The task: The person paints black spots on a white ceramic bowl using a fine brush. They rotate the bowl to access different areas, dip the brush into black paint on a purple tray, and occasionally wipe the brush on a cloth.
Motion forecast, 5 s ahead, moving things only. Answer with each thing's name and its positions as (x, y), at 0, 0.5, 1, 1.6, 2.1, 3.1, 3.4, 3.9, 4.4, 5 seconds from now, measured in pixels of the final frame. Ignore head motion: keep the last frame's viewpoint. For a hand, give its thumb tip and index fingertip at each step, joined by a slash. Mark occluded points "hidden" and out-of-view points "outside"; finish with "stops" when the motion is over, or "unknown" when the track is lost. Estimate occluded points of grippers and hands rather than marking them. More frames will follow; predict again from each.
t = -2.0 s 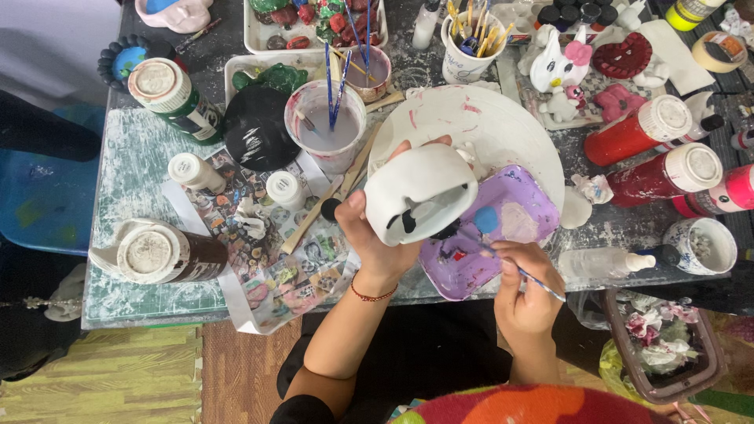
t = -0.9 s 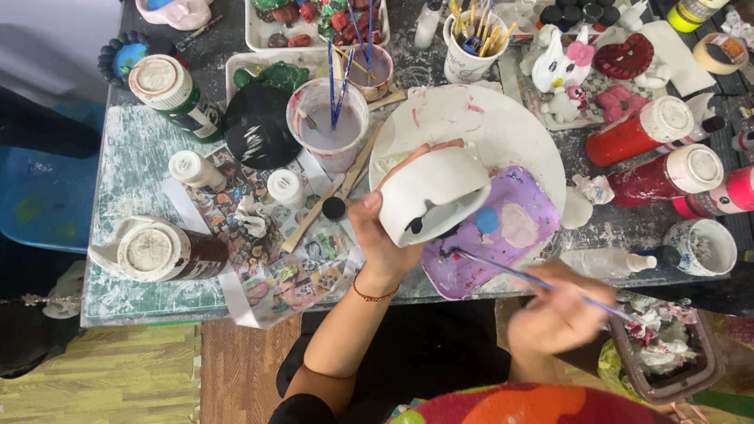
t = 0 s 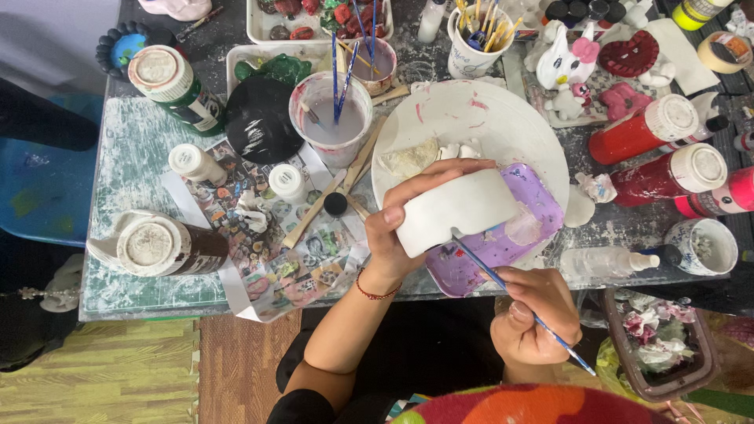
fine blue paintbrush: (523, 306) (532, 311) (538, 312) (541, 310) (541, 312) (518, 302) (522, 303) (517, 297) (518, 295) (558, 313)
left hand: (394, 212)/(462, 182) (401, 218)/(466, 189) (400, 217)/(467, 191) (399, 214)/(467, 192) (400, 213)/(470, 191) (402, 197)/(469, 176) (402, 195)/(466, 170) (403, 190)/(465, 164) (402, 186)/(465, 156) (397, 181)/(460, 149)
right hand: (519, 301)/(531, 289) (526, 305)/(538, 290) (529, 306)/(541, 291) (531, 306)/(546, 288) (531, 306)/(546, 288) (513, 299)/(513, 281) (529, 304)/(533, 289) (519, 299)/(524, 284) (524, 297)/(533, 284) (599, 328)/(599, 311)

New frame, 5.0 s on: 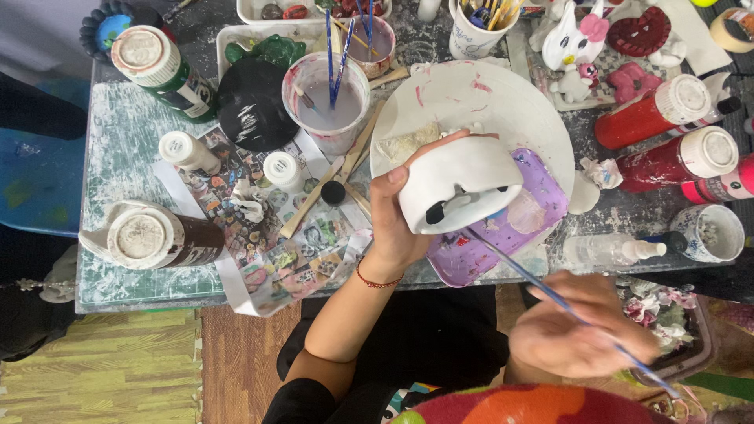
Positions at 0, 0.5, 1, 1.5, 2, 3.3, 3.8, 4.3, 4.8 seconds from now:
white ceramic bowl with black spots: (461, 185) (438, 158) (436, 151) (443, 196) (439, 165) (434, 177) (463, 208) (466, 206) (451, 187)
fine blue paintbrush: (565, 306) (590, 277) (566, 265) (567, 263) (534, 247) (546, 263) (560, 294) (538, 312) (531, 301)
left hand: (398, 169)/(464, 134) (362, 144)/(439, 94) (365, 136)/(449, 95) (370, 168)/(463, 130) (381, 155)/(424, 101) (366, 170)/(426, 108) (415, 222)/(463, 175) (421, 220)/(467, 174) (397, 184)/(448, 130)
right hand: (608, 322)/(608, 304) (632, 285)/(644, 286) (591, 266)/(603, 275) (582, 263)/(591, 266) (557, 249)/(555, 250) (581, 269)/(583, 262) (602, 312)/(595, 291) (547, 315)/(556, 305) (549, 318)/(554, 313)

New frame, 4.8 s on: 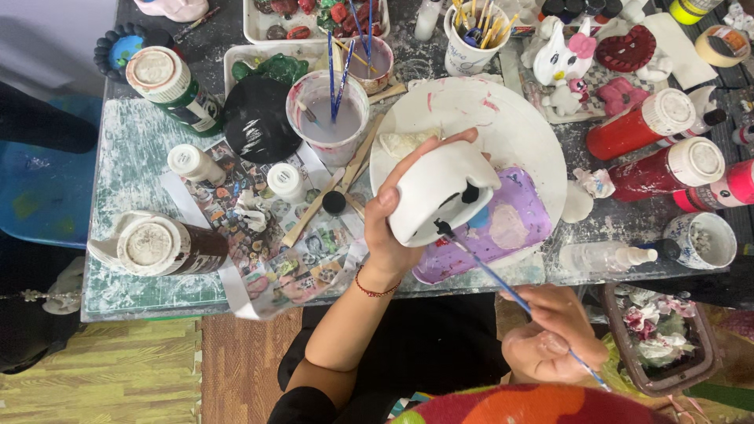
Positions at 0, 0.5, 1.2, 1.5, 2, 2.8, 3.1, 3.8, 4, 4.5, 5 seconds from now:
white ceramic bowl with black spots: (443, 194) (456, 210) (455, 209) (454, 208) (436, 189) (434, 182) (432, 180) (432, 171) stops
fine blue paintbrush: (524, 306) (548, 304) (553, 302) (552, 303) (515, 310) (523, 308) (508, 310) (509, 305) (511, 305) (521, 306) (515, 304)
left hand: (392, 191)/(440, 142) (411, 219)/(454, 179) (411, 219)/(454, 179) (410, 216)/(452, 178) (376, 179)/(426, 136) (372, 165)/(424, 115) (370, 161)/(424, 113) (368, 146)/(418, 104) stops
right hand: (542, 323)/(547, 318) (568, 312)/(574, 297) (578, 310)/(581, 292) (576, 314)/(579, 300) (546, 341)/(552, 320) (557, 343)/(560, 321) (547, 349)/(551, 327) (545, 349)/(546, 330) (546, 344)/(546, 323) (555, 340)/(559, 322) (552, 340)/(556, 319)

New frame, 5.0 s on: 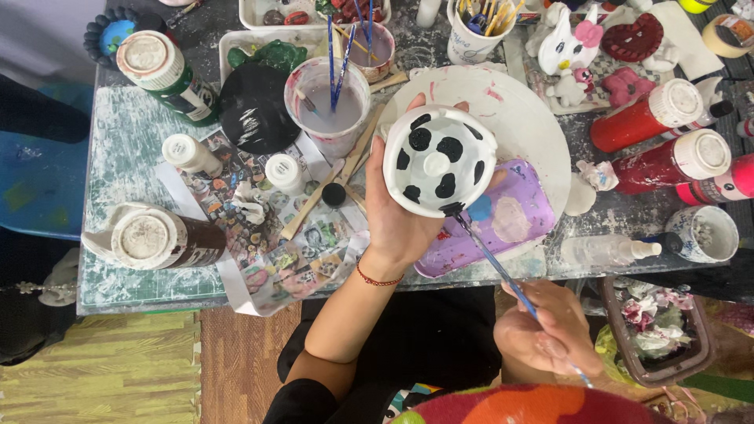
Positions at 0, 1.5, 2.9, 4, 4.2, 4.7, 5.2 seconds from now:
white ceramic bowl with black spots: (439, 161) (445, 175) (454, 195) (426, 171) (418, 168) stops
fine blue paintbrush: (523, 299) (528, 295) (535, 305) (544, 278) (498, 263) (488, 255) (485, 255)
left hand: (375, 137)/(428, 96) (388, 164)/(433, 107) (404, 205)/(445, 158) (377, 175)/(407, 116) (367, 164)/(392, 105) (366, 157)/(392, 103) (366, 157)/(392, 104)
right hand: (562, 336)/(565, 315) (567, 328)/(562, 301) (578, 329)/(573, 308) (577, 297)/(577, 281) (513, 267)/(515, 258) (495, 255)/(494, 252) (496, 253)/(497, 251)

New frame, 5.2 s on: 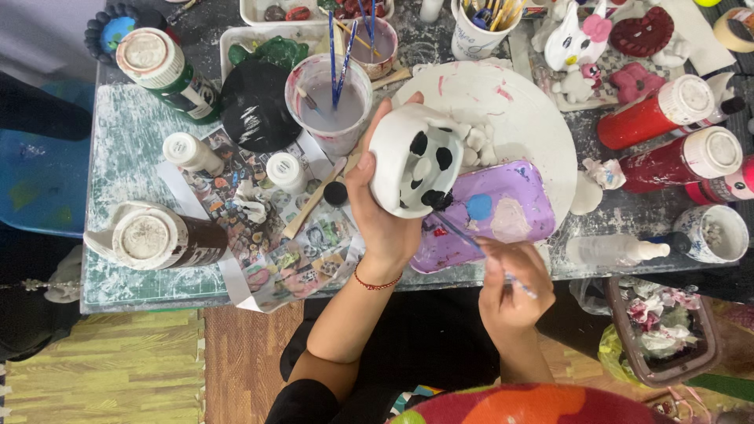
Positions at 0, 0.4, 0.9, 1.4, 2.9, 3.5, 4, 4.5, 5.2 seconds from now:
white ceramic bowl with black spots: (416, 161) (435, 186) (461, 220) (464, 223) (420, 170) (452, 165) (464, 202) (475, 183) (482, 184)
fine blue paintbrush: (485, 253) (526, 259) (546, 308) (549, 317) (493, 245) (611, 290) (598, 305) (593, 256) (595, 233)
left hand: (363, 155)/(390, 100) (386, 201)/(423, 148) (416, 247)/(457, 201) (423, 249)/(463, 205) (350, 158)/(403, 106) (393, 137)/(451, 88) (410, 154)/(504, 132) (418, 148)/(490, 125) (433, 155)/(492, 122)
right hand: (496, 251)/(498, 250) (555, 264)/(553, 255) (569, 326)/(569, 302) (560, 324)/(568, 311) (502, 246)/(501, 241) (652, 323)/(636, 310) (657, 335)/(650, 314) (627, 289)/(637, 272) (617, 254)/(630, 244)

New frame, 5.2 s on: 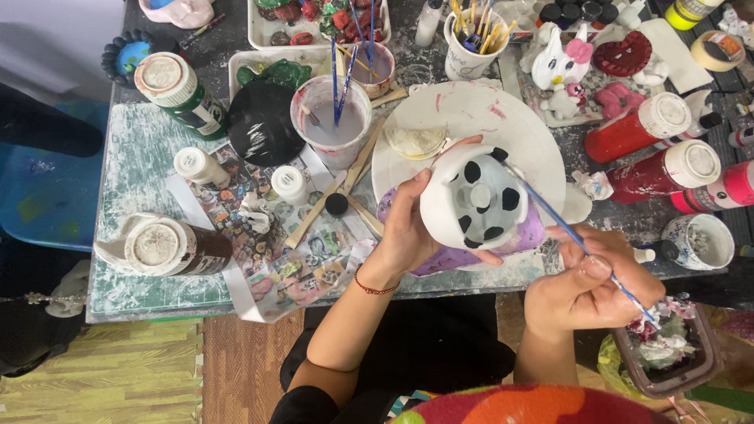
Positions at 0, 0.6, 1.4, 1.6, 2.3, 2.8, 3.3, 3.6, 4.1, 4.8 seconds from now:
white ceramic bowl with black spots: (474, 198) (454, 200) (449, 221) (451, 221) (453, 220) (405, 188) (363, 231) (336, 267) (340, 268) (333, 276)
fine blue paintbrush: (580, 243) (607, 229) (580, 251) (567, 254) (556, 257) (552, 242) (505, 240) (509, 239) (515, 244) (523, 251)
left hand: (427, 171)/(481, 141) (396, 163)/(458, 147) (409, 165)/(485, 164) (410, 164)/(484, 164) (413, 168)/(480, 163) (362, 178)/(367, 122) (369, 267)/(294, 163) (363, 304)/(283, 229) (372, 295)/(296, 240) (357, 320)/(288, 254)
right hand: (600, 261)/(613, 253) (640, 253)/(644, 250) (595, 256)/(607, 247) (577, 266)/(596, 252) (563, 264)/(582, 254) (571, 246)/(591, 253) (511, 247)/(520, 240) (524, 250)/(538, 252) (534, 260)/(549, 259) (549, 260)/(555, 264)

